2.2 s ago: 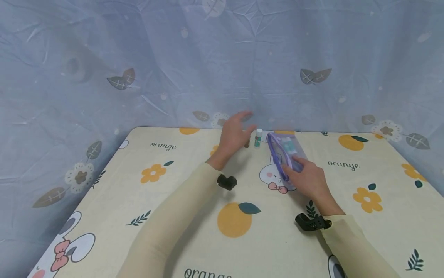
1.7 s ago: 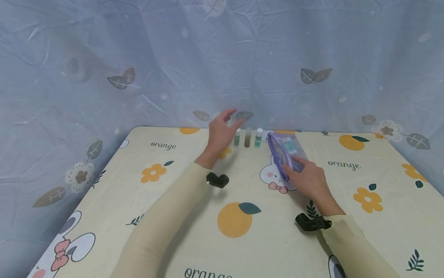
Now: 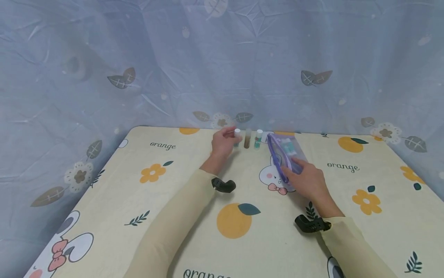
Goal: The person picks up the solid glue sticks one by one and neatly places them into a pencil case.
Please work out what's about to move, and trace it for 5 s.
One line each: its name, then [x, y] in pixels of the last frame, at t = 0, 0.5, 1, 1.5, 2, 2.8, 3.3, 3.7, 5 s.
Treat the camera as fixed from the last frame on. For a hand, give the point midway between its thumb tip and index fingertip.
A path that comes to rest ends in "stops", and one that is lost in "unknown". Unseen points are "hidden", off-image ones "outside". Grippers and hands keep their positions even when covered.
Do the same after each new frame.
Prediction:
green glue stick with white cap: [237, 137] [237, 137] [236, 136] [235, 134] [236, 128] [237, 122] [238, 118] [240, 117] [245, 118]
left hand: [238, 132] [237, 134] [237, 134] [235, 131] [236, 125] [238, 119] [239, 116] [240, 114] [244, 115]

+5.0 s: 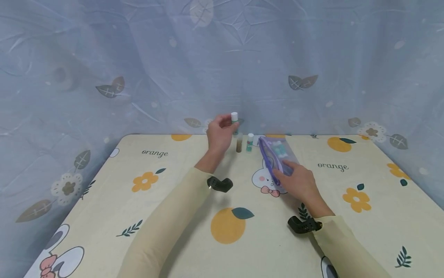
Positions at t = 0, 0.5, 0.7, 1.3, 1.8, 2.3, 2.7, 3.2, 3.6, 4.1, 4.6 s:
green glue stick with white cap: [235, 123] [240, 124] [242, 125] [251, 127] [255, 129] [258, 131] [261, 132] [261, 133] [262, 138] [264, 145] [265, 151]
left hand: [235, 120] [239, 121] [242, 122] [251, 124] [255, 125] [258, 127] [260, 128] [261, 129] [262, 133] [264, 141] [264, 147]

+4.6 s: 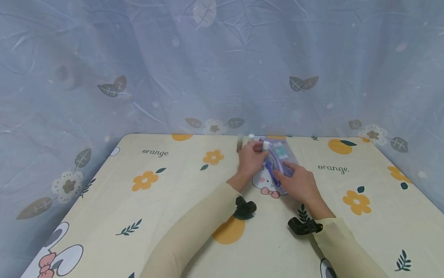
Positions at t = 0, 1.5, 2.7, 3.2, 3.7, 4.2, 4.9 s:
left hand: [265, 147] [264, 147] [270, 142] [270, 139] [268, 140] [261, 135] [248, 129]

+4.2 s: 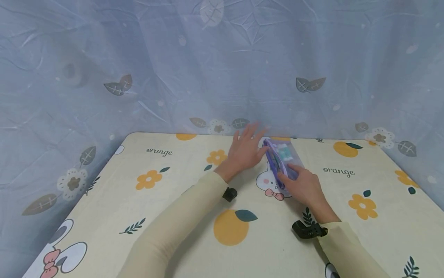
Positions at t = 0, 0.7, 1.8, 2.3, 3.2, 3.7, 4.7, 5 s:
brown glue stick with clear cap: [245, 145] [245, 145] [245, 145] [245, 145] [245, 143] [243, 140] [244, 130] [246, 128]
left hand: [266, 136] [253, 130] [244, 129] [245, 132] [244, 139] [242, 136] [244, 124] [245, 123]

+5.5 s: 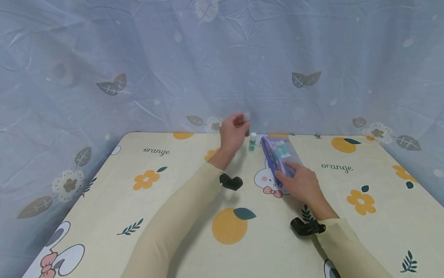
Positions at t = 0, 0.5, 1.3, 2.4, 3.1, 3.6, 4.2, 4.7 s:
brown glue stick with clear cap: [247, 124] [255, 124] [268, 127] [266, 142] [265, 151] [265, 152] [270, 156] hidden
left hand: [246, 119] [256, 118] [268, 122] [267, 137] [265, 145] [265, 146] [265, 148] [270, 145]

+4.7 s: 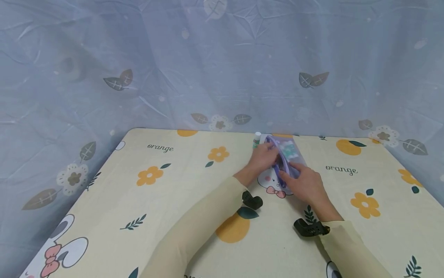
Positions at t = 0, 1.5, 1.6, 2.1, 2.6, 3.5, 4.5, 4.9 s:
left hand: [275, 145] [286, 139] [284, 138] [275, 135] [268, 132] [262, 129] [257, 137] [257, 138]

